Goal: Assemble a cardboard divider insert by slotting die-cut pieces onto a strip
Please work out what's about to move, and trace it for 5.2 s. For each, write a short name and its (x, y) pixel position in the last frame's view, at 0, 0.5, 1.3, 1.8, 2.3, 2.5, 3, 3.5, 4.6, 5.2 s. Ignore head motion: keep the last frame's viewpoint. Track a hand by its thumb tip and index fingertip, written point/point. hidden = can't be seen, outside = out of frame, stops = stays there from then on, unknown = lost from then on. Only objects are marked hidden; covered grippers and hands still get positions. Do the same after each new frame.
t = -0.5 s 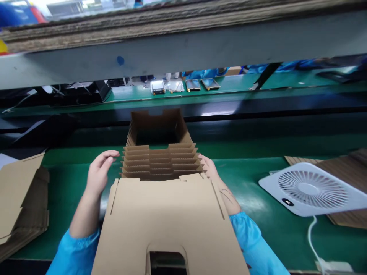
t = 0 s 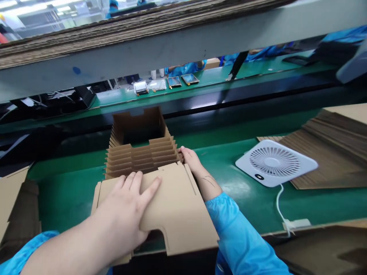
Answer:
slotted cardboard divider assembly: (140, 159) (149, 191) (150, 157) (142, 157) stops
stack of die-cut cardboard pieces: (154, 210) (144, 174) (152, 194) (154, 200) (152, 199) (147, 198) (139, 197) stops
die-cut cardboard piece: hidden hidden hidden hidden (154, 197) (152, 197) (153, 187) (156, 185) (154, 147) (148, 154)
left hand: (152, 226)/(160, 178) (144, 188)/(152, 150) (158, 216)/(163, 165) (96, 163)/(94, 160) (99, 186)/(111, 171) (99, 187)/(110, 173) (105, 167)/(108, 168) (108, 171)/(110, 169) (108, 166)/(108, 168) (111, 170)/(110, 170)
right hand: (180, 146)/(175, 154) (179, 146)/(174, 153) (183, 145)/(180, 155) (189, 151)/(186, 152) (189, 161)/(185, 157) (186, 159)/(182, 157) (185, 154)/(187, 155) (182, 155)/(185, 154) (180, 153)/(186, 156) (177, 156)/(181, 155)

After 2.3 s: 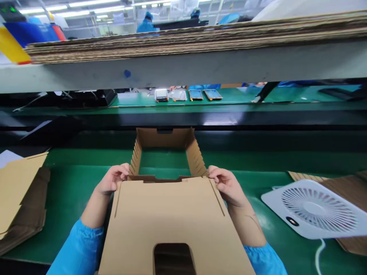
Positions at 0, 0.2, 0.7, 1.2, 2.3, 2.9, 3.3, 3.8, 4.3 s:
stack of die-cut cardboard pieces: (171, 222) (167, 220) (161, 218) stops
die-cut cardboard piece: (171, 218) (169, 218) (169, 205) (172, 203) (174, 159) (166, 165) (164, 168) (164, 172) (162, 175)
left hand: (114, 190)/(126, 175) (113, 191)/(124, 177) (121, 171)/(123, 171) (123, 175)/(124, 173) (124, 170)/(123, 171) (125, 174)/(123, 173) (125, 171)/(123, 172) (126, 173)/(125, 176) (123, 175)/(124, 172)
right hand: (216, 186)/(208, 178) (213, 182)/(205, 177) (210, 175)/(209, 175) (205, 175)/(207, 174) (201, 172)/(206, 175) (199, 174)/(202, 174) (199, 174)/(200, 176) (196, 179)/(201, 182) (197, 177)/(200, 176)

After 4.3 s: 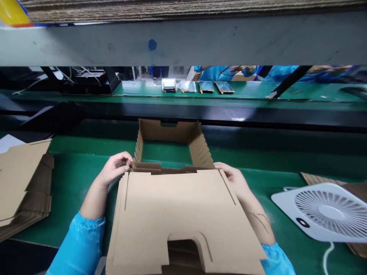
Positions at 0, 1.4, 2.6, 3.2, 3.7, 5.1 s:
die-cut cardboard piece: (181, 211) (178, 188) (175, 151) (171, 161) (172, 163) hidden
die-cut cardboard piece: hidden hidden (177, 214) (177, 214) (177, 214) (178, 194)
left hand: (131, 168)/(132, 164) (127, 166)/(126, 167) (126, 160)/(130, 159) (132, 157)/(128, 156) (135, 160)/(132, 161) (125, 162)/(129, 166)
right hand: (210, 173)/(212, 172) (221, 170)/(219, 171) (232, 172)/(218, 165) (219, 163)/(219, 162) (209, 171)/(210, 172) (243, 171)/(224, 176)

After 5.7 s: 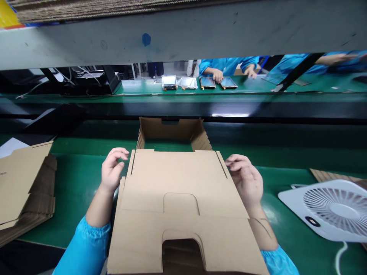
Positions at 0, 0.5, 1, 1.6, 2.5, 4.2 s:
die-cut cardboard piece: (179, 181) (182, 176) (176, 155) (172, 139) (175, 150) (174, 157)
left hand: (125, 160)/(127, 162) (123, 165)/(131, 163) (120, 160)/(131, 152) (123, 156)/(133, 155) (126, 153)/(134, 154) (138, 163)/(137, 160)
right hand: (243, 166)/(231, 174) (243, 172)/(226, 175) (247, 175)/(226, 160) (237, 167)/(219, 156) (229, 160)/(217, 162) (209, 169)/(209, 164)

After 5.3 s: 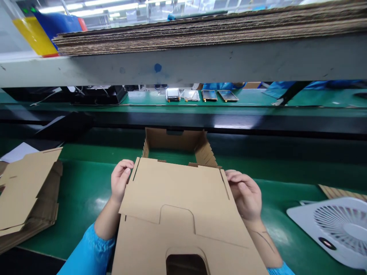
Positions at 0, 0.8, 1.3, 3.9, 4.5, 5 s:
die-cut cardboard piece: (179, 194) (183, 188) (183, 185) (184, 172) (183, 158) (180, 151)
right hand: (237, 181)/(232, 183) (243, 182)/(232, 189) (242, 185)/(227, 182) (232, 187)/(227, 179) (249, 198)/(240, 171) (239, 177)/(223, 162)

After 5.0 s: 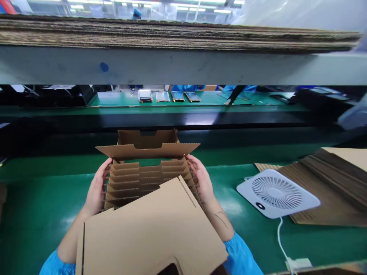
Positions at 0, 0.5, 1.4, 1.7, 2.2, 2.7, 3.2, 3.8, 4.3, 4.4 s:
stack of die-cut cardboard pieces: (149, 233) (149, 233) (149, 233) (149, 233) (149, 233) (149, 233) (149, 233) (149, 222) (146, 207) (146, 207)
die-cut cardboard piece: (148, 151) (148, 151) (151, 155) (151, 155) (150, 157) (149, 162) stops
left hand: (99, 172)/(110, 159) (101, 173)/(109, 158) (98, 173)/(107, 167) (100, 174)/(110, 166) (96, 176)/(104, 163) (97, 171)/(103, 162) (66, 208)/(89, 194) (93, 194)/(85, 192) (96, 179)/(98, 173) (99, 180)/(94, 173)
right hand: (197, 168)/(186, 156) (194, 167)/(186, 157) (195, 168)/(186, 160) (195, 170)/(185, 158) (199, 174)/(193, 155) (198, 171)/(190, 157) (202, 173)/(196, 164) (191, 178)/(184, 165) (192, 170)/(191, 175) (192, 170)/(190, 174)

